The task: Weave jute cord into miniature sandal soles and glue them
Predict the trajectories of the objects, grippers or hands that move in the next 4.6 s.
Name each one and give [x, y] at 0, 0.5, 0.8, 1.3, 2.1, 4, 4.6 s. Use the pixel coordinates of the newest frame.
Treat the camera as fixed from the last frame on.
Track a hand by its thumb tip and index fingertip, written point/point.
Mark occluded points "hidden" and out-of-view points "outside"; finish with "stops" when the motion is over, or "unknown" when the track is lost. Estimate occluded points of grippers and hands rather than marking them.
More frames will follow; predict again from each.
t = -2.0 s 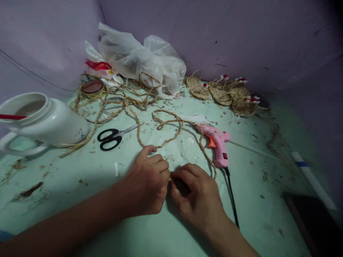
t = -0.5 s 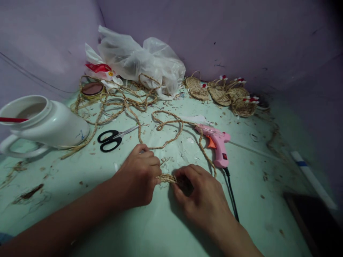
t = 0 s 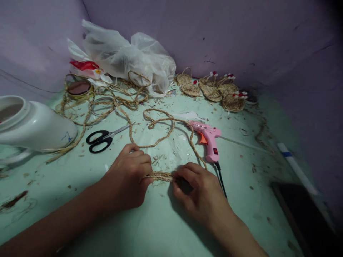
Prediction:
woven jute sandal sole: [162, 176] [169, 179] [170, 178] [171, 180] [170, 180] hidden hidden
left hand: [151, 175]/[148, 182] [161, 177]/[163, 182] [160, 178]/[161, 185] [164, 182]/[167, 183] [162, 181]/[169, 184] [166, 185]/[174, 189] [169, 193]/[174, 197]
right hand: [178, 183]/[172, 182] [181, 185]/[177, 182] [182, 185]/[179, 185] [182, 184]/[179, 184] [180, 184]/[178, 184] [178, 187]/[172, 175] [173, 203]/[161, 195]

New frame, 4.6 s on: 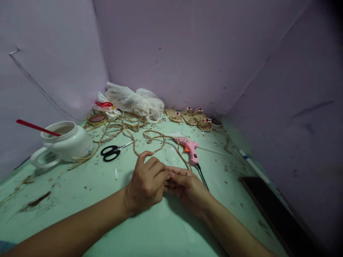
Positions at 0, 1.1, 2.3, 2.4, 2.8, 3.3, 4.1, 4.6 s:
pink hot glue gun: [190, 146] [190, 146] [203, 138] [205, 137] [202, 155] [204, 178] [205, 178] [198, 183]
left hand: [164, 175]/[168, 180] [146, 190]/[146, 190] [146, 179]/[157, 177] [149, 178]/[158, 176] [144, 175]/[155, 176] [144, 179]/[155, 176] [145, 178]/[155, 175] [146, 176]/[155, 174]
right hand: [166, 173]/[159, 172] [173, 171]/[172, 167] unknown

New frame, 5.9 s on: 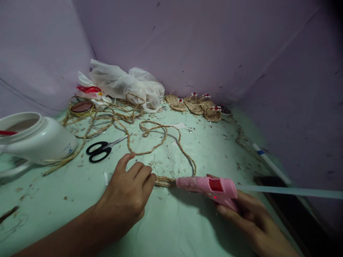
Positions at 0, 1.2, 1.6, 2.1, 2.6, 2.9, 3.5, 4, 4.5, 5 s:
woven jute sandal sole: [161, 182] [160, 182] [160, 182] [162, 181] [161, 182] [163, 181] [162, 182] [160, 183] [153, 182] [157, 182]
pink hot glue gun: [211, 188] [211, 147] [227, 141] [207, 147] [207, 150] stops
left hand: [140, 184]/[154, 180] [142, 185]/[153, 182] [141, 186]/[154, 182] [143, 186]/[155, 182] [155, 185]/[160, 180] [158, 182]/[163, 184] [159, 183]/[161, 188] [158, 184]/[162, 189] [147, 183]/[152, 180] [147, 189]/[146, 191]
right hand: [217, 206]/[212, 195] [211, 154]/[210, 159] [225, 147]/[221, 157] [217, 151]/[213, 162] [172, 186]/[167, 178] [171, 185]/[167, 182] [169, 185]/[166, 183] [166, 188]/[163, 183] [165, 186]/[161, 184] [165, 184]/[163, 184]

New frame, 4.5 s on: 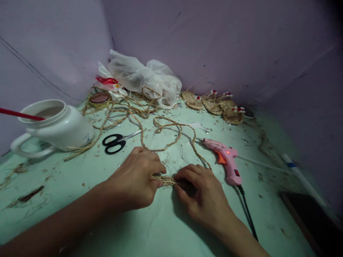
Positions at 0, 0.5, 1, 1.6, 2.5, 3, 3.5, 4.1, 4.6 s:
woven jute sandal sole: [166, 181] [170, 181] [173, 182] [167, 182] [171, 181] [159, 171] [163, 164] [177, 204] [178, 202]
left hand: [160, 180]/[165, 178] [160, 187]/[159, 189] [160, 184]/[160, 189] [159, 186]/[163, 185] [169, 180]/[166, 180] [150, 167]/[150, 170] [154, 167]/[156, 169] [173, 204]/[174, 204] [174, 206]/[174, 210]
right hand: [178, 186]/[174, 184] [178, 185]/[175, 184] [187, 187]/[179, 185] [177, 187]/[172, 185] [176, 183]/[174, 182] [195, 161]/[183, 157] [219, 174]/[221, 167] [186, 211]/[178, 206] [184, 211]/[183, 212]

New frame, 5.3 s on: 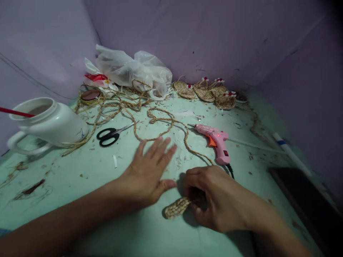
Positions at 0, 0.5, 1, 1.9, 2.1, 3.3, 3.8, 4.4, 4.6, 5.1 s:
woven jute sandal sole: [181, 206] [184, 204] [184, 202] [183, 200] [179, 181] [174, 174] [176, 174] [171, 174] [169, 173] [167, 178]
left hand: [174, 179]/[175, 148] [182, 151]/[185, 132] [179, 154]/[182, 133] [158, 158]/[161, 163] [142, 151]/[148, 156] [167, 174]/[168, 178] [166, 177]/[171, 174] [150, 139]/[148, 155] [156, 141]/[141, 159] [162, 151]/[158, 160]
right hand: [201, 210]/[195, 208] [203, 205]/[195, 202] [203, 205]/[194, 202] [202, 203]/[195, 201] [195, 185]/[186, 179] [182, 178]/[177, 176] [197, 181]/[187, 170] [187, 183]/[185, 177] [185, 181]/[185, 177] [187, 180]/[183, 176]

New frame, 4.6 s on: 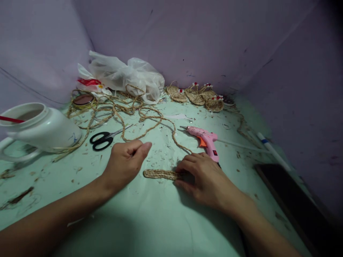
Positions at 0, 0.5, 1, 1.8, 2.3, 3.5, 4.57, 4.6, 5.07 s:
woven jute sandal sole: [163, 174] [160, 178] [155, 185] [162, 154] [173, 143] [158, 173] stops
left hand: [149, 143]/[134, 161] [155, 152]/[151, 162] [163, 171]/[159, 179] [172, 164]/[171, 156] [116, 125]/[107, 137] [154, 176]/[155, 178] [154, 177]/[155, 181] stops
right hand: [178, 181]/[178, 177] [179, 179]/[175, 176] [173, 186]/[170, 182] [174, 164]/[174, 166] [182, 154]/[182, 155] [163, 176]/[162, 177] stops

